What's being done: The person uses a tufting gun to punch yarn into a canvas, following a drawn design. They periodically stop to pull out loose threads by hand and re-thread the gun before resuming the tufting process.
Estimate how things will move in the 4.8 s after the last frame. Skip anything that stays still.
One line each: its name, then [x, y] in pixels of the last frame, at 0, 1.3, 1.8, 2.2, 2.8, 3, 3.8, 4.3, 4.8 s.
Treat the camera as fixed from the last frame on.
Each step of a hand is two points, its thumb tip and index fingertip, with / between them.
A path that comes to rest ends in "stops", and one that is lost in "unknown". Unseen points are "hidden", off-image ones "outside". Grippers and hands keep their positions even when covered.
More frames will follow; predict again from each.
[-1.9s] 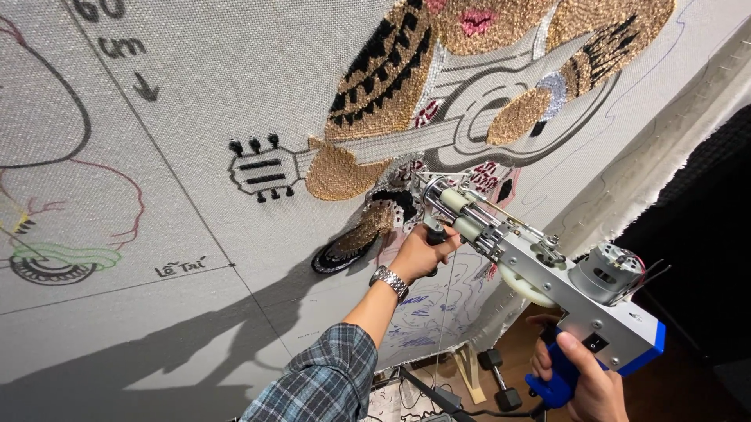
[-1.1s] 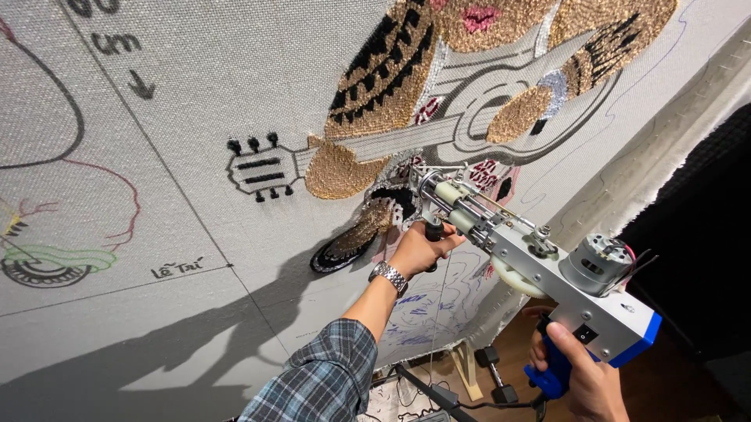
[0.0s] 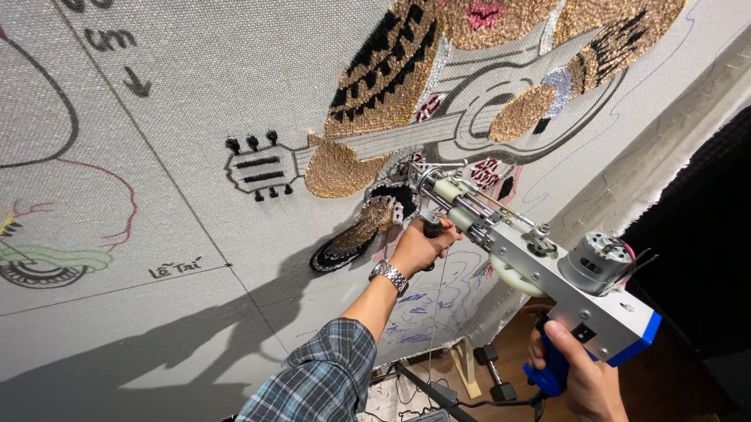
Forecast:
silver and blue tufting gun: [536, 270] [488, 260] [490, 259] [500, 261] [574, 286] [572, 286] [549, 283] [542, 276] [496, 273]
left hand: [456, 233]/[452, 233] [430, 217]/[424, 222] [432, 218]/[424, 216] [437, 217]/[430, 217] [476, 232]/[474, 232] [480, 239]/[475, 242] [466, 248]/[459, 241] [462, 243]/[452, 235] [445, 231]/[431, 229]
right hand: [551, 325]/[543, 319] [482, 313]/[480, 310] [483, 312]/[483, 311] [494, 314]/[489, 307] [590, 349]/[550, 327] [594, 353]/[550, 330] [564, 343]/[532, 330] [553, 332]/[524, 323] [503, 329]/[499, 318]

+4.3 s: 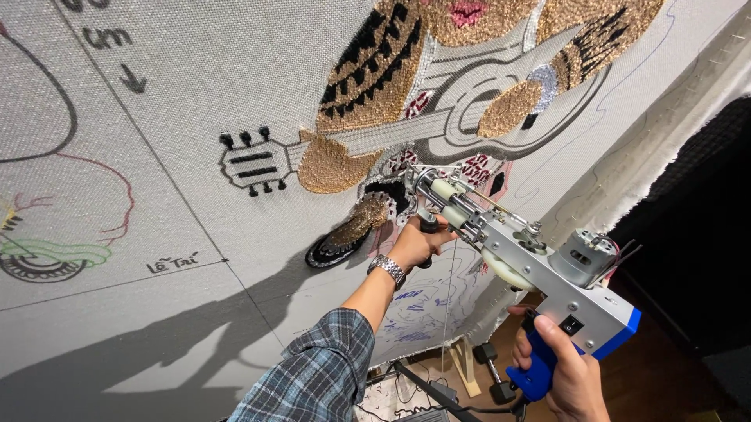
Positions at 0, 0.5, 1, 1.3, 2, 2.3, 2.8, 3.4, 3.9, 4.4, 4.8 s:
silver and blue tufting gun: [532, 265] [488, 264] [490, 254] [461, 259] [484, 256] [487, 253] [486, 252] [503, 253] [540, 271] [534, 275] [556, 274]
left hand: [455, 236]/[446, 229] [439, 225]/[425, 224] [432, 223]/[423, 220] [418, 219]/[409, 219] [426, 220]/[422, 215] [428, 220]/[419, 216] [429, 220]/[416, 217] [435, 223]/[427, 220] [455, 240]/[453, 233] [450, 237]/[447, 238] [465, 241]/[466, 234]
right hand: [541, 317]/[514, 310] [493, 316]/[490, 306] [492, 303]/[477, 298] [463, 315]/[474, 301] [480, 302]/[466, 301] [484, 301]/[468, 305] [485, 299]/[467, 302] [511, 305]/[482, 300] [561, 328]/[523, 320] [558, 334]/[519, 325] [580, 337]/[535, 322]

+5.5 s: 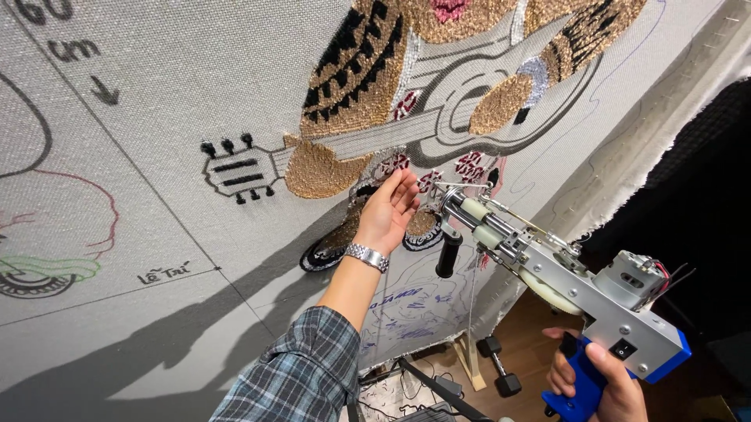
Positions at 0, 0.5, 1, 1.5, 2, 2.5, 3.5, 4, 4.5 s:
silver and blue tufting gun: [563, 279] [567, 280] [576, 280] [563, 281] [620, 280] [398, 214] [343, 261] [467, 254] [543, 271]
left hand: [395, 174]/[406, 175] [396, 173]/[407, 176] [425, 246]/[421, 227] [480, 268]/[471, 271] [504, 262]/[510, 266] [322, 234]/[333, 240] [286, 280]/[281, 290] [376, 256]/[378, 252] [449, 252]/[444, 236]
right hand: [592, 346]/[552, 333] [594, 343]/[555, 331] [611, 348]/[566, 335] [609, 350]/[576, 332] [569, 336]/[529, 290] unknown

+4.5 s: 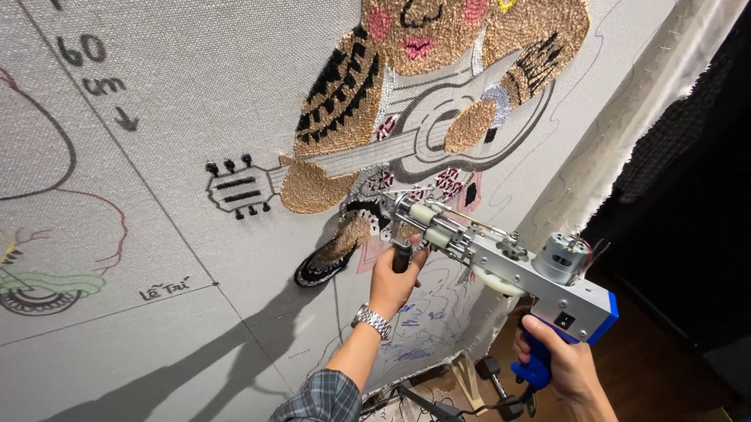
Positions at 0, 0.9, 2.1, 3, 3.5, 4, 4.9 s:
silver and blue tufting gun: [507, 265] [508, 267] [463, 259] [430, 261] [436, 260] [435, 258] [502, 268]
left hand: [425, 254]/[420, 241] [427, 246]/[425, 252] [409, 232]/[408, 245] [396, 229]/[388, 247] [394, 226]/[386, 247] [393, 223]/[385, 243] [428, 242]/[425, 244]
right hand: [526, 320]/[521, 323] [520, 316]/[509, 317] [467, 312]/[476, 317] [441, 324]/[446, 309] [437, 316]/[444, 312] [436, 313]/[442, 308] [515, 318]/[507, 309]

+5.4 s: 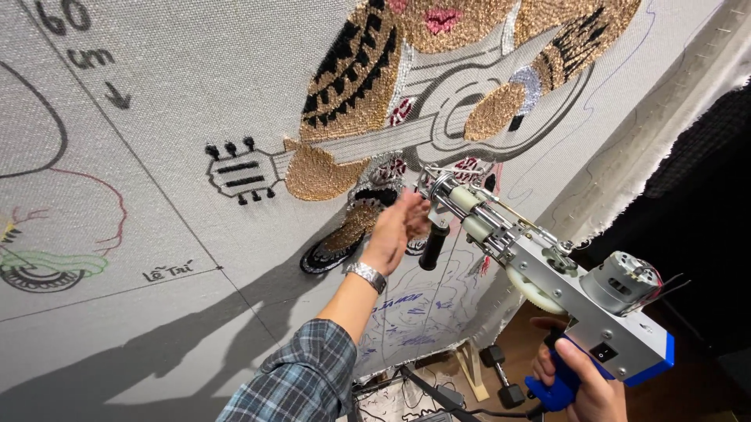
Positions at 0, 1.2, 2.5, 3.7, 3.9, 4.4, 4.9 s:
silver and blue tufting gun: [555, 285] [524, 274] [462, 259] [470, 253] [486, 257] [543, 273] [527, 273]
left hand: [411, 198]/[430, 208] [436, 253]/[438, 229] [417, 223]/[412, 224] [417, 215]/[412, 217] [426, 222]/[422, 221] [453, 227]/[450, 230] [451, 240]/[443, 239]
right hand: [562, 342]/[539, 320] [532, 333]/[527, 331] [453, 316]/[462, 309] [458, 305]/[460, 306] [480, 312]/[481, 311] [549, 334]/[523, 315] [536, 331]/[514, 318]

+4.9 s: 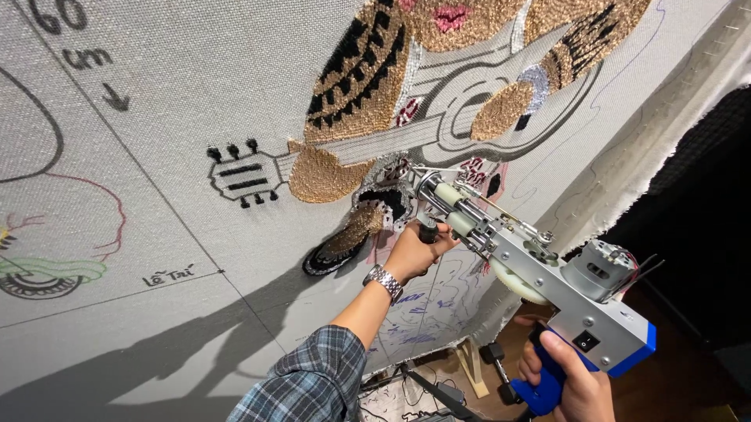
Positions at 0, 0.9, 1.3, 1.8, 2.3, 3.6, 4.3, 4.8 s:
silver and blue tufting gun: [535, 274] [492, 263] [482, 255] [484, 251] [490, 249] [573, 270] [563, 271] [560, 274]
left hand: [456, 240]/[448, 240] [428, 229]/[416, 229] [412, 221]/[410, 216] [415, 218]/[411, 218] [418, 218]/[419, 209] [393, 166]/[412, 173] [401, 185]/[411, 188] [434, 248]/[427, 219]
right hand: [546, 334]/[522, 320] [484, 318]/[472, 309] [475, 312]/[458, 313] [481, 307]/[465, 313] [487, 308]/[469, 311] [591, 340]/[557, 324] [584, 340]/[549, 323] [579, 343]/[545, 326]

